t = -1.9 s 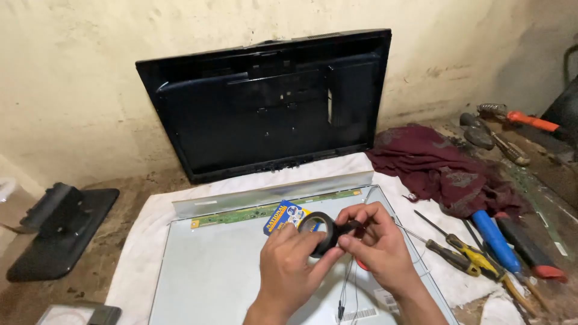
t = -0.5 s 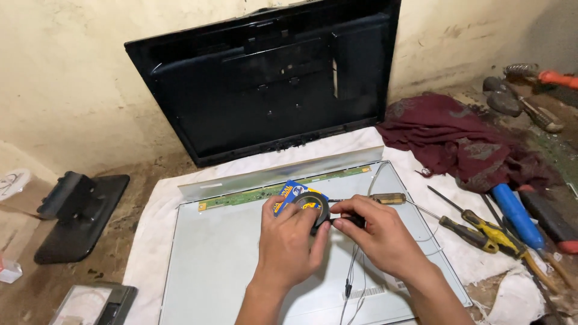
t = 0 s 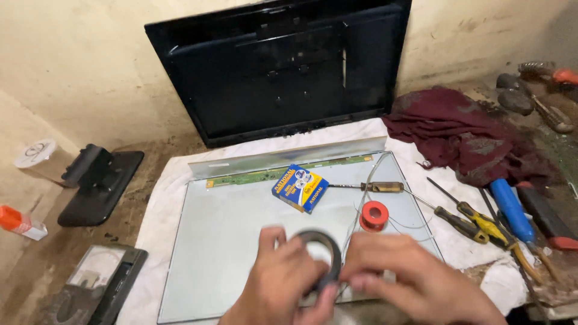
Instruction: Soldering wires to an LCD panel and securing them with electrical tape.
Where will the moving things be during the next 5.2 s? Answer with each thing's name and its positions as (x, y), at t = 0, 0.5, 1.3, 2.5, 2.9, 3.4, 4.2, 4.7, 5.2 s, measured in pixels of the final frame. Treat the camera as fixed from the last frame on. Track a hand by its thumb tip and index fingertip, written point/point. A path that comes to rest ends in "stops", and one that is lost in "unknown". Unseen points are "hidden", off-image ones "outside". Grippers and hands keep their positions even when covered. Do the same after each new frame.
black electrical tape roll: (315, 260) (252, 294) (270, 241) stops
short strip of black tape: (412, 284) outside (425, 258) (350, 257) (336, 255) (342, 262) (341, 255) (343, 262) (345, 265)
bunch of thin grey wires: (352, 230) (352, 230) (365, 239) (348, 249) (349, 237) (346, 238) (348, 231) (346, 235) (342, 239)
left hand: (334, 277)/(321, 277) (276, 321)/(261, 312) (361, 273)/(347, 254) (327, 263)/(333, 263) (317, 259)/(329, 258) (309, 256)/(313, 253) (310, 256)/(313, 255) (312, 261)/(314, 260) (309, 259)/(315, 256)
right hand: (350, 284)/(347, 287) outside (433, 254)/(423, 245) (351, 251)/(344, 244) (342, 251)/(334, 244) (339, 257)/(331, 251) (341, 250)/(330, 252) (343, 254)/(336, 261) (349, 251)/(346, 260)

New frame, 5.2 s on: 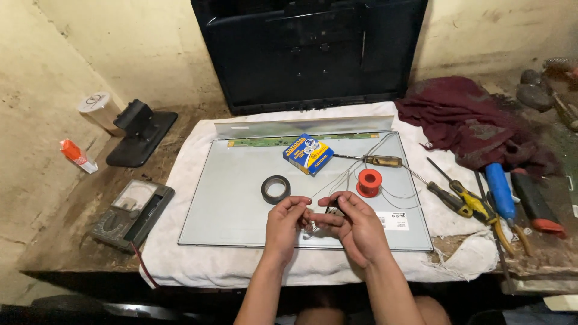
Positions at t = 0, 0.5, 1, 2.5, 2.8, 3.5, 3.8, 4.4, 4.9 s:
short strip of black tape: (334, 209) (320, 206) (315, 207) (321, 216) (319, 215) (320, 218) (318, 212) (313, 197) (310, 193)
bunch of thin grey wires: (333, 185) (337, 184) (337, 186) (347, 184) stops
left hand: (305, 204)/(311, 202) (307, 206)/(313, 205) (310, 209)/(315, 204) (314, 210)/(317, 207) (314, 210)/(315, 205) (311, 207)/(314, 209) (307, 204)/(309, 209) (317, 208)/(309, 198) (308, 202)/(307, 196)
right hand: (339, 198)/(335, 204) (321, 203)/(324, 205) (319, 205)/(320, 206) (327, 205)/(323, 193) stops

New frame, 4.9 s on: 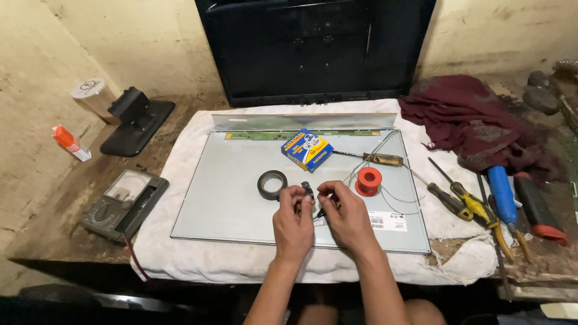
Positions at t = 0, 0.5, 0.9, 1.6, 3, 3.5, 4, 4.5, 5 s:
short strip of black tape: (307, 189) (305, 190) (308, 193) (313, 195) (316, 198) (312, 195) (317, 195) (309, 202) (313, 205)
left hand: (305, 198)/(303, 192) (306, 198)/(298, 183) (315, 205)/(303, 185) (312, 208)/(297, 180) (312, 201)/(313, 200) (311, 203)/(312, 206) (315, 205)/(317, 201) (301, 197)/(312, 197) (310, 201)/(315, 198)
right hand: (322, 200)/(319, 191) (319, 201)/(318, 190) (321, 200)/(318, 189) (324, 196)/(317, 191) (321, 199)/(319, 196) (320, 199)/(320, 196) (321, 200)/(318, 192) (317, 207)/(310, 205) (325, 203)/(316, 197)

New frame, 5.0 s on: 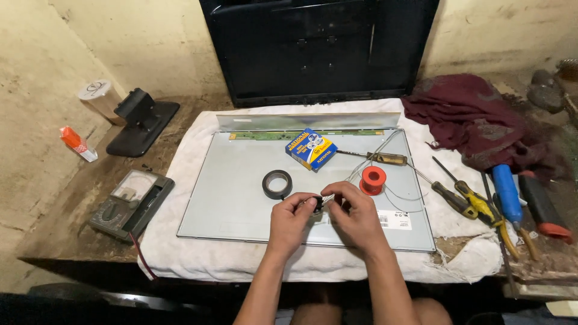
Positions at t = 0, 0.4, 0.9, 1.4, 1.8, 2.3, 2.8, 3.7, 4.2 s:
short strip of black tape: (318, 203) (320, 200) (321, 198) (323, 196) (323, 199) (323, 200) (322, 200) (321, 197) (314, 190)
left hand: (315, 199)/(320, 197) (316, 201)/(318, 196) (321, 202)/(319, 199) (318, 197)/(318, 197) (319, 196)/(321, 196) (319, 196)/(317, 202) (313, 188)/(322, 213) (316, 189)/(324, 204) (311, 193)/(317, 196)

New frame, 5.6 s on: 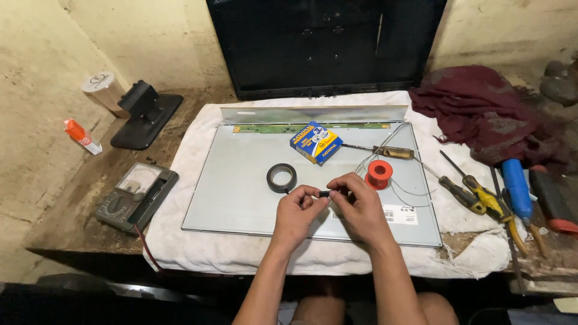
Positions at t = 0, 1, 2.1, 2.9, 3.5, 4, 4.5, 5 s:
bunch of thin grey wires: (359, 167) (357, 167) (353, 171) (349, 172) (353, 172) (354, 173) (354, 173) (340, 184)
left hand: (326, 203)/(322, 200) (325, 199)/(324, 196) (319, 200)/(320, 197) (321, 196)/(321, 192) (325, 198)/(322, 195) (326, 197)/(324, 196) (324, 196)/(322, 199) (314, 193)/(319, 199)
right hand: (331, 193)/(329, 188) (328, 192)/(331, 187) (331, 195)/(326, 190) (326, 193)/(326, 190) (333, 192)/(329, 191) (334, 193)/(329, 190) (331, 194)/(327, 192) (358, 181)/(349, 176)

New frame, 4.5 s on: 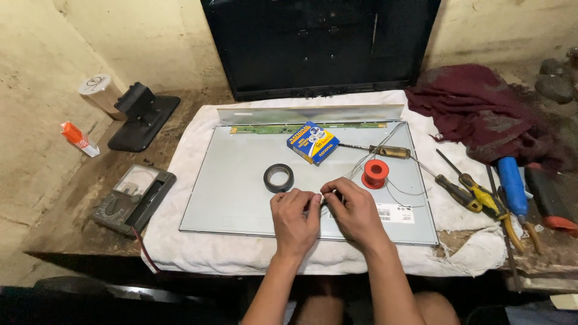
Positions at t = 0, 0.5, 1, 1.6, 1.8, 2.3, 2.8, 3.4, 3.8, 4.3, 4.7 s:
bunch of thin grey wires: (350, 172) (336, 184) (338, 181) (331, 189) (334, 186) (338, 181) (348, 179) (349, 192) (352, 195) (345, 193) (343, 194)
left hand: (320, 195)/(318, 199) (310, 192)/(315, 199) (311, 192)/(312, 200) (305, 192)/(308, 200) (310, 195)/(310, 197) (308, 192)/(309, 186) (333, 208)/(329, 204) (334, 211)/(329, 211) (335, 218)/(332, 216) (327, 212)/(325, 211) (326, 210)/(323, 211)
right hand: (327, 193)/(322, 192) (353, 180)/(345, 175) (371, 185)/(361, 178) (325, 310)/(304, 286) (353, 204)/(345, 190) (326, 208)/(331, 214) (339, 202)/(340, 204) (366, 194)/(365, 188) (389, 199)/(394, 201) (389, 198)/(396, 201) (397, 189)/(400, 192)

